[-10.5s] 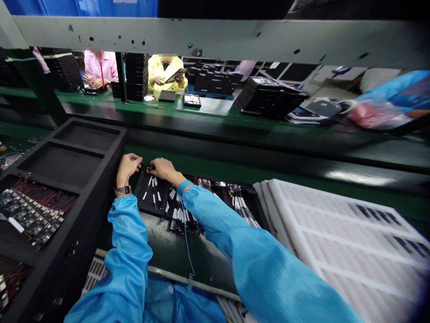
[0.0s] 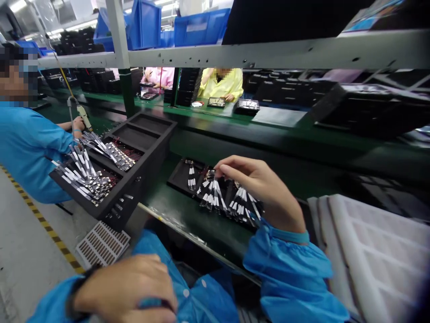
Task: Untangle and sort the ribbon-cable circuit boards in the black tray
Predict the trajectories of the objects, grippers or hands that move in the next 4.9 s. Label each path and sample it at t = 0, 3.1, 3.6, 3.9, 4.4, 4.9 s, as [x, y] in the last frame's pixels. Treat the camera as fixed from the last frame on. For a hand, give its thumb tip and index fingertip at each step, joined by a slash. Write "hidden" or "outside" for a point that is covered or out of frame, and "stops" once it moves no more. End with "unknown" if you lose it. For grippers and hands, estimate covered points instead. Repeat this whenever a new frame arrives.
strip of joined circuit boards: hidden [162, 119] hidden hidden hidden [155, 130]
left hand: [178, 316]/[173, 308] [163, 131]/[148, 129] unknown
right hand: [215, 164]/[216, 171] [217, 159]/[213, 160] [211, 159]/[209, 160] [209, 163]/[206, 163] [209, 162]/[208, 161] [219, 158]/[216, 158]

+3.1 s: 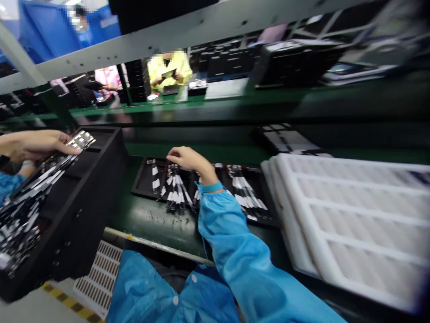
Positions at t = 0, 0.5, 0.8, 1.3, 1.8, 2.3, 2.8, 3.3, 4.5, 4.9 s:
strip of joined circuit boards: [81, 142] hidden hidden hidden [93, 149] [64, 122] [56, 139] [51, 143] hidden [176, 232]
right hand: [166, 157]/[165, 159] [163, 158]/[162, 159] [163, 162]/[162, 162] [163, 161]/[164, 159] [168, 155]/[167, 155] [170, 154]/[168, 154] [169, 155]/[168, 156] [169, 156]/[168, 158] [173, 151]/[172, 152] [207, 157]/[201, 152]

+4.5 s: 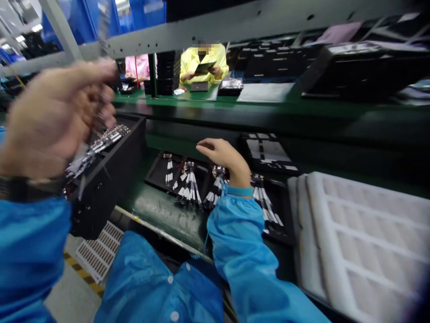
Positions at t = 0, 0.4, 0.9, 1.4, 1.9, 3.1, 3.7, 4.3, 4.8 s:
strip of joined circuit boards: hidden [185, 224] [198, 192] [195, 222] [193, 223] [186, 221] [188, 221] stops
right hand: [198, 148]/[196, 149] [239, 157]/[233, 152] [216, 233]/[222, 205] [212, 233]/[217, 236] [208, 232]/[208, 232] outside outside unknown

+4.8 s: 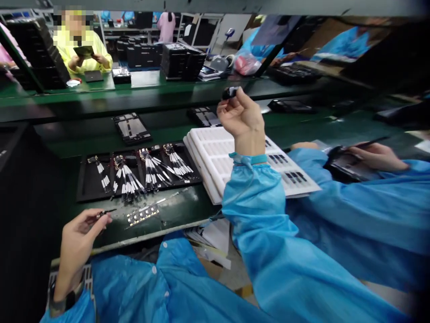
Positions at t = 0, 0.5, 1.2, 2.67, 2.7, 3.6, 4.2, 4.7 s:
small circuit board with ribbon cable: [102, 214] [92, 200] [113, 149] [131, 152] [131, 152] [134, 151] [125, 130] [106, 131]
small black component: [230, 93] [144, 136] [132, 139] [135, 151] [135, 151] [136, 149] [128, 126] hidden
left hand: [111, 214]/[106, 214] [97, 200]/[96, 201] [117, 148]/[116, 146] [134, 150]/[134, 151] [134, 150]/[134, 151] [138, 150]/[134, 150] [127, 128]/[126, 129] [108, 132]/[107, 130]
right hand: [237, 87]/[213, 98] [144, 123]/[144, 132] [130, 135]/[130, 144] [133, 155]/[136, 163] [133, 156]/[136, 163] [135, 152]/[138, 158] [134, 132]/[137, 140] [154, 126]/[149, 125]

